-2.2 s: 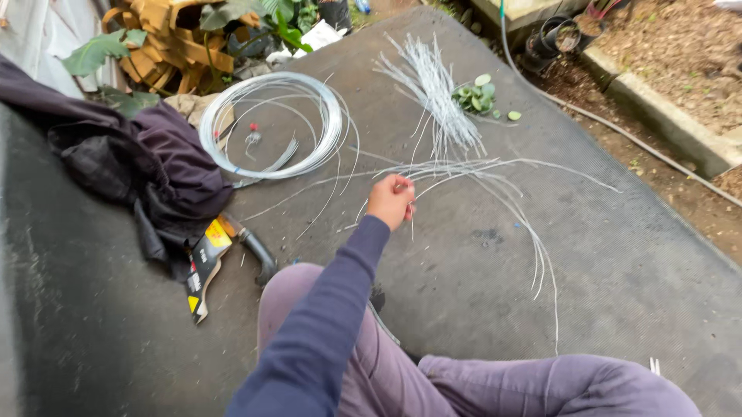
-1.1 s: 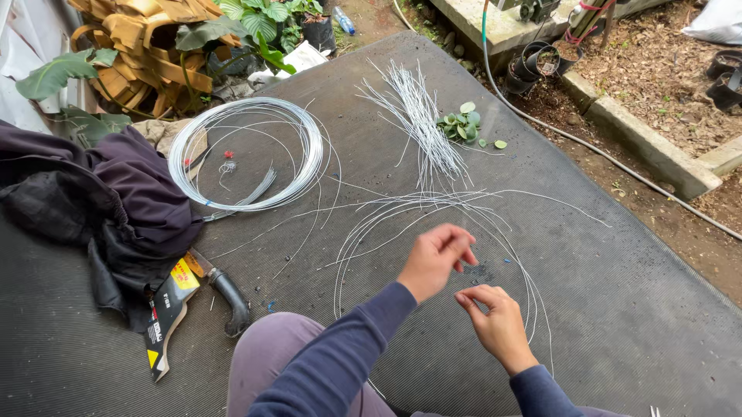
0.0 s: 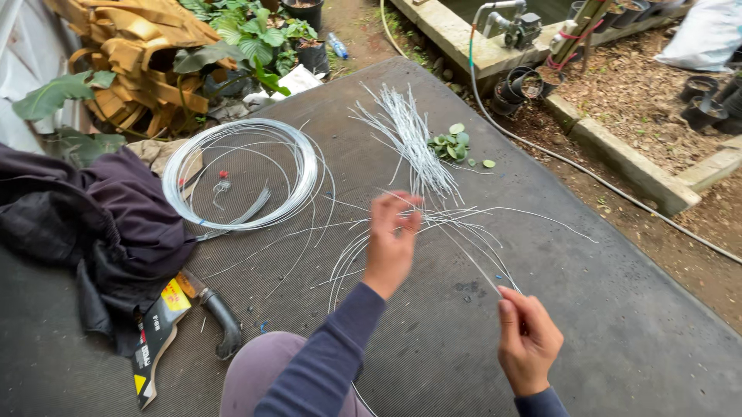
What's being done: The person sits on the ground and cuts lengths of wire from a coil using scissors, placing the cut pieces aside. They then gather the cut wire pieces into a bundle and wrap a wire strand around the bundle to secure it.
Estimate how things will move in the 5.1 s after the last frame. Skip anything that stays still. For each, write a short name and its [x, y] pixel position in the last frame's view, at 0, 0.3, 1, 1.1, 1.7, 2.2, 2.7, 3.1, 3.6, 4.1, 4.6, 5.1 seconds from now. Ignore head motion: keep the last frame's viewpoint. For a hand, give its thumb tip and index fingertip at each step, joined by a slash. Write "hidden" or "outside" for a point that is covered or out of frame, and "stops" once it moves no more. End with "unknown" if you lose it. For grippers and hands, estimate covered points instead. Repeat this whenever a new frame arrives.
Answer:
thin silver wire strand: [429, 218] [471, 183] [546, 175] [544, 187] [538, 175] [505, 178] [482, 207] [431, 175] [517, 132] [589, 122] [506, 183] [459, 201]
left hand: [421, 217]/[418, 201] [362, 200]/[331, 179] [374, 198]/[362, 177] [390, 213]/[359, 177] [433, 273]/[444, 257] [454, 301]/[468, 294] [400, 252]/[406, 259] [418, 199]/[414, 201] [481, 213]/[487, 213] [531, 241]/[535, 245] [471, 261]/[483, 258] [465, 276]/[473, 273]
right hand: [501, 301]/[504, 291] [563, 293]/[557, 287] [622, 286]/[615, 283] [623, 290]/[614, 286] [593, 281]/[591, 272] [482, 290]/[477, 287] [450, 309]/[448, 301] [372, 386]/[381, 367] [359, 387]/[360, 384] [383, 382]/[386, 377] [472, 312]/[468, 305] [446, 321]/[442, 324]

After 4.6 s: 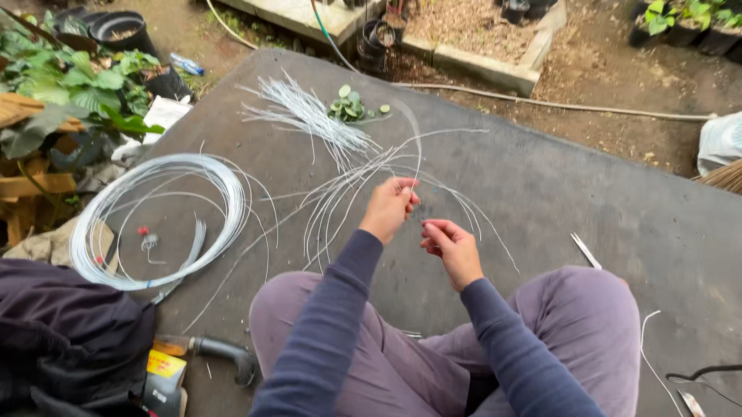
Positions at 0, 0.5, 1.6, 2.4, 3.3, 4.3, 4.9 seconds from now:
thin silver wire strand: [406, 114] [377, 148] [379, 175] [360, 192] [364, 193] [364, 185] [359, 164]
left hand: [410, 188]/[418, 182] [411, 205]/[416, 200] [418, 212]/[418, 200] [279, 208]/[261, 189] [266, 248]/[332, 275] [325, 221]/[296, 212] [315, 243]/[271, 242]
right hand: [431, 226]/[425, 224] [415, 245]/[414, 250] [436, 231]/[440, 233] [458, 252]/[466, 253] [459, 266]/[467, 267] [439, 240]/[438, 240] [431, 226]/[428, 226]

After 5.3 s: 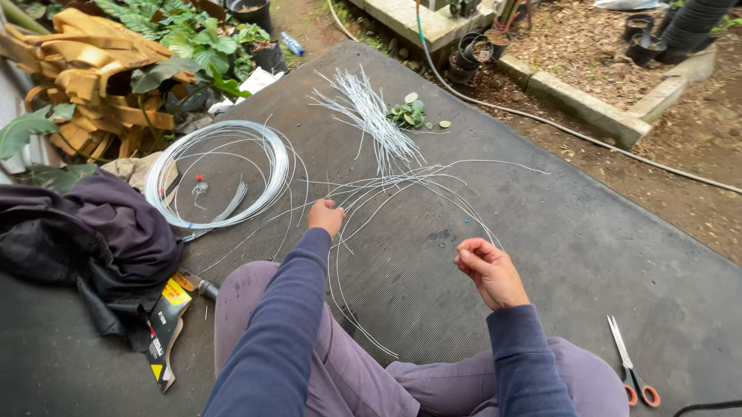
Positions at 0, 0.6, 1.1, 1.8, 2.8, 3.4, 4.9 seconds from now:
thin silver wire strand: [388, 151] [481, 129] [464, 138] [454, 167] [447, 159] [435, 156] [424, 148]
left hand: [349, 202]/[336, 194] [433, 223]/[428, 212] [435, 222]/[428, 211] [450, 245]/[463, 247] [448, 233]/[456, 233] [442, 234]/[446, 230] [440, 235]/[442, 231]
right hand: [464, 251]/[461, 249] [452, 277]/[450, 270] [437, 287]/[434, 282] [436, 284]/[430, 283] [445, 272]/[439, 272] [450, 265]/[445, 262] [437, 265]/[433, 268]

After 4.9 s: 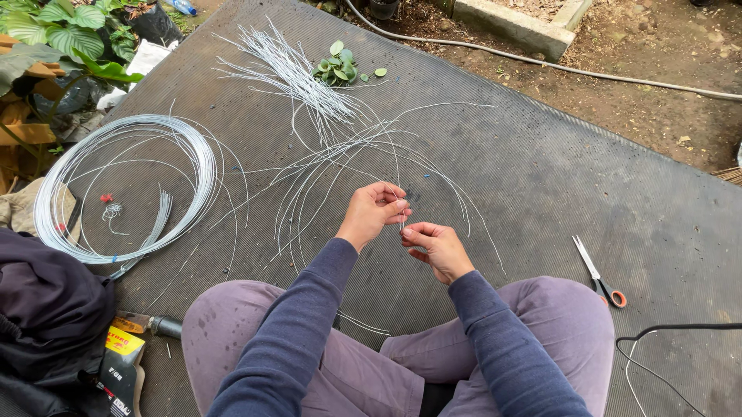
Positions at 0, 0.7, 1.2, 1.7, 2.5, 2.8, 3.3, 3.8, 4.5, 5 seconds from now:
thin silver wire strand: [365, 107] [369, 115] [368, 117] [399, 72] [362, 124] [393, 79] [423, 81] [374, 95] [402, 104] [395, 138]
left hand: [403, 199]/[404, 194] [404, 205]/[404, 200] [406, 208]/[406, 202] [402, 210]/[404, 207] [400, 215]/[399, 220] [396, 218]/[401, 217] [397, 212]/[404, 212] [398, 207]/[401, 207] [398, 199]/[403, 201] [386, 186]/[389, 187]
right hand: [407, 230]/[403, 233] [401, 232]/[407, 228] [405, 233]/[408, 231] [405, 237]/[406, 236] [399, 245]/[398, 246] [400, 246]/[399, 247] [407, 240]/[405, 245] [407, 237]/[404, 241] [412, 232]/[410, 235] [407, 239]/[406, 240]

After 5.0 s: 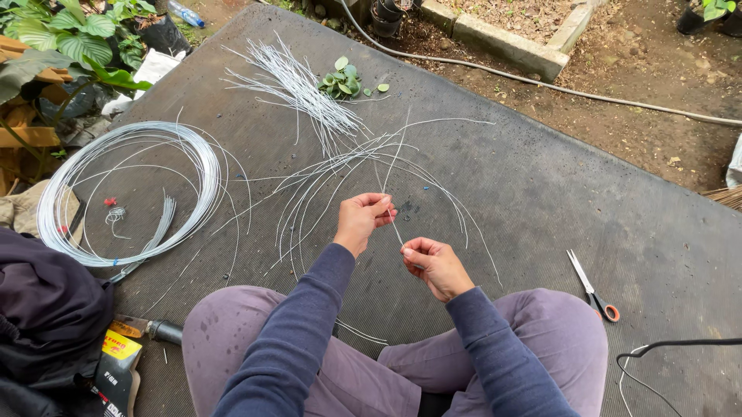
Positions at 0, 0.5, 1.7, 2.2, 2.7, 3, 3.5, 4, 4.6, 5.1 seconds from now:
thin silver wire strand: [397, 151] [392, 146] [392, 150] [380, 165] [375, 169] [368, 172] [366, 176] [359, 190] [361, 197] [357, 203]
left hand: [387, 197]/[389, 198] [378, 191]/[383, 191] [403, 206]/[404, 206] [401, 210]/[404, 211] [394, 202]/[398, 207] [385, 196]/[393, 200] [374, 195]/[384, 202] [359, 184]/[370, 189] [359, 184]/[371, 189] [353, 176]/[362, 181]
right hand: [406, 249]/[404, 250] [406, 259]/[404, 260] [412, 243]/[412, 240] [410, 239]/[409, 236] [408, 241]/[404, 229] [406, 243]/[400, 233] [399, 252]/[392, 241] [397, 274]/[390, 260] [403, 277]/[397, 262] [395, 283]/[387, 264]

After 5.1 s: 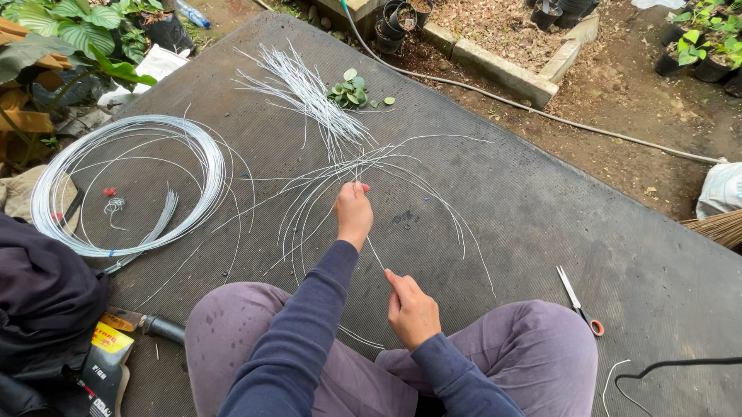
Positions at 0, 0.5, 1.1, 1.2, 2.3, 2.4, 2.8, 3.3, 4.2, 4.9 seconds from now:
thin silver wire strand: [361, 208] [354, 223] [436, 201] [434, 200] [446, 216] [448, 218] [452, 221] [441, 209] [443, 213] [364, 184]
left hand: [357, 183]/[365, 189] [343, 174]/[356, 182] [426, 215]/[425, 224] [427, 214]/[424, 225] [440, 232]/[439, 238] [440, 234]/[440, 239] [442, 235]/[443, 239] [432, 214]/[434, 208] [437, 218]/[441, 222] [336, 133]/[344, 132]
right hand: [394, 289]/[388, 270] [380, 285]/[374, 264] [435, 212]/[425, 206] [434, 211]/[425, 208] [456, 204]/[448, 206] [458, 204]/[451, 205] [470, 201]/[463, 202] [451, 200]/[452, 203] [467, 197]/[460, 196] [400, 233]/[390, 223]

